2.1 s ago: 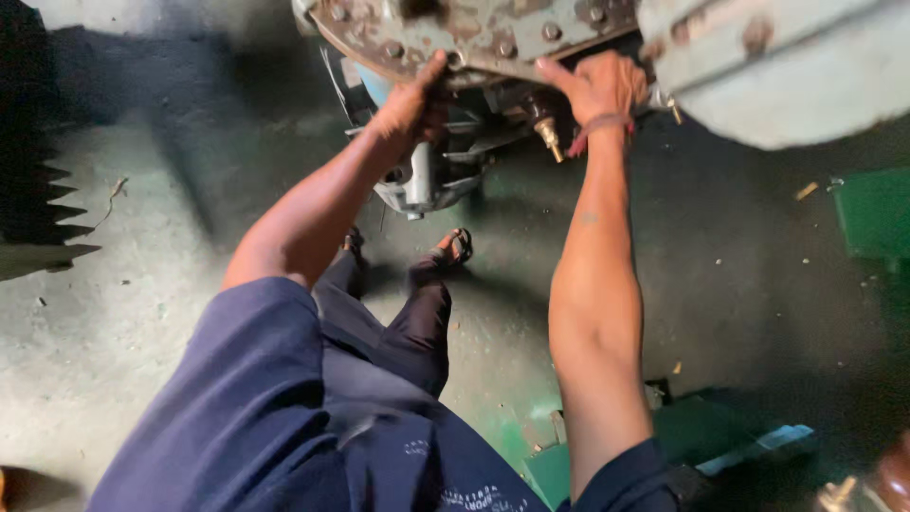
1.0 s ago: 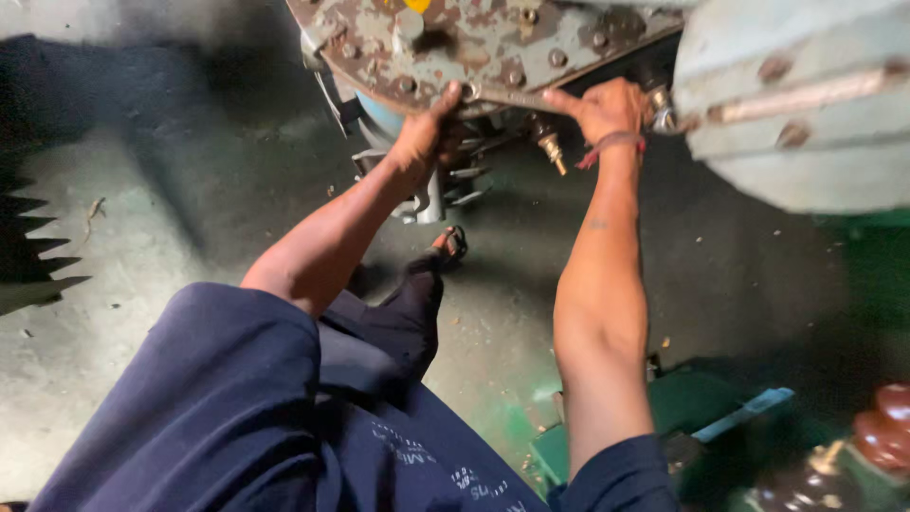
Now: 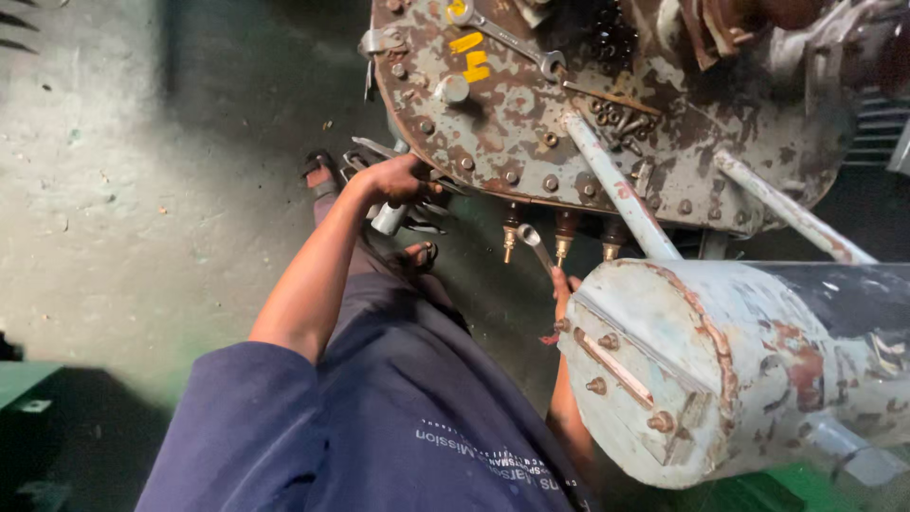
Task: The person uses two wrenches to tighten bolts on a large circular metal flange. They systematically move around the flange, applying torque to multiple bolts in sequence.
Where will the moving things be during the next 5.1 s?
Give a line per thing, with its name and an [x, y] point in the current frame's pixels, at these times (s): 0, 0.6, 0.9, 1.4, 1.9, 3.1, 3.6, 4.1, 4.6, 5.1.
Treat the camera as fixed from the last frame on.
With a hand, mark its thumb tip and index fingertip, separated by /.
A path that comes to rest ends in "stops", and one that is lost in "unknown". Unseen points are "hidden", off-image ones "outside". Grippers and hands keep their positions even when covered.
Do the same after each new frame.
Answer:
long ring spanner: [552, 270] [566, 288] [574, 252] [572, 249] [569, 277] [478, 325] [486, 322] [536, 307] [537, 193] [532, 162]
open-end wrench: [398, 192] [506, 228] [506, 226] [514, 231] [506, 235] [475, 320] [483, 318] [528, 297] [532, 197] [525, 167]
left hand: [434, 189]/[434, 183] [508, 187]/[513, 190] [512, 184]/[511, 183] [522, 186]/[522, 193] [513, 194]/[517, 194] [596, 113]/[594, 105] [564, 146]/[595, 117] [500, 181]/[496, 162] [492, 175]/[496, 159] [498, 162]/[504, 157]
right hand: [552, 263]/[553, 291] [570, 287]/[566, 312] [576, 252]/[577, 279] [574, 246]/[569, 273] [577, 277]/[569, 303] [462, 330]/[469, 349] [469, 322]/[476, 344] [520, 310]/[536, 324] [519, 193]/[532, 206] [507, 162]/[535, 190]

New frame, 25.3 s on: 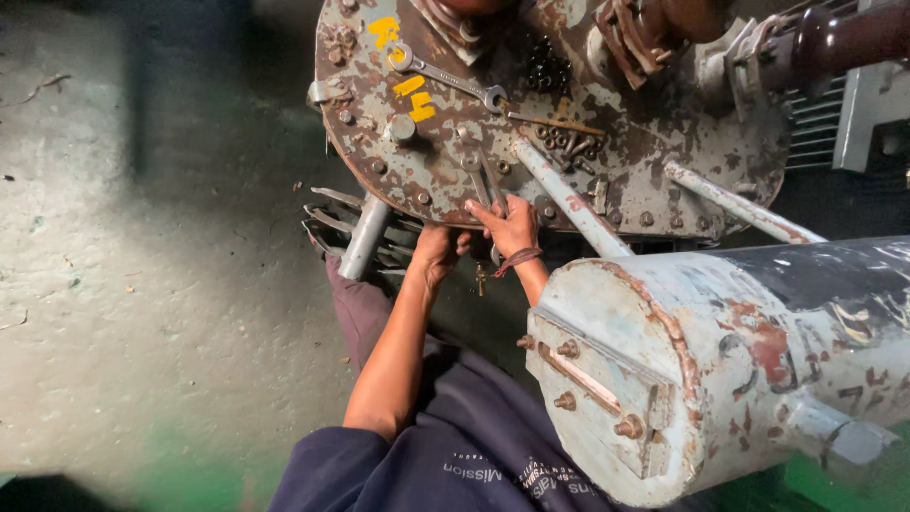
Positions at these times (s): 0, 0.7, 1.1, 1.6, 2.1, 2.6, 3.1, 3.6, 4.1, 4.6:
long ring spanner: [496, 193] [504, 188] [514, 180] [485, 281] [552, 236] [554, 229] [538, 256] [503, 285] [546, 216] [546, 244]
open-end wrench: [486, 203] [491, 198] [499, 197] [480, 293] [445, 258] [436, 245] hidden hidden hidden hidden
left hand: [461, 214]/[465, 211] [465, 211]/[474, 211] [476, 205]/[475, 206] [476, 255]/[482, 248] [465, 223]/[475, 211] [460, 218]/[466, 213] [463, 231]/[474, 224] [470, 224]/[471, 210] [459, 221]/[462, 213] [468, 228]/[475, 218]
right hand: [469, 205]/[502, 221] [472, 199]/[497, 212] [483, 197]/[513, 209] [475, 294]/[487, 303] [560, 243]/[569, 269] [549, 225]/[551, 258] [542, 241]/[539, 277] [510, 249]/[503, 292] [552, 201]/[558, 240] [537, 244]/[542, 278]

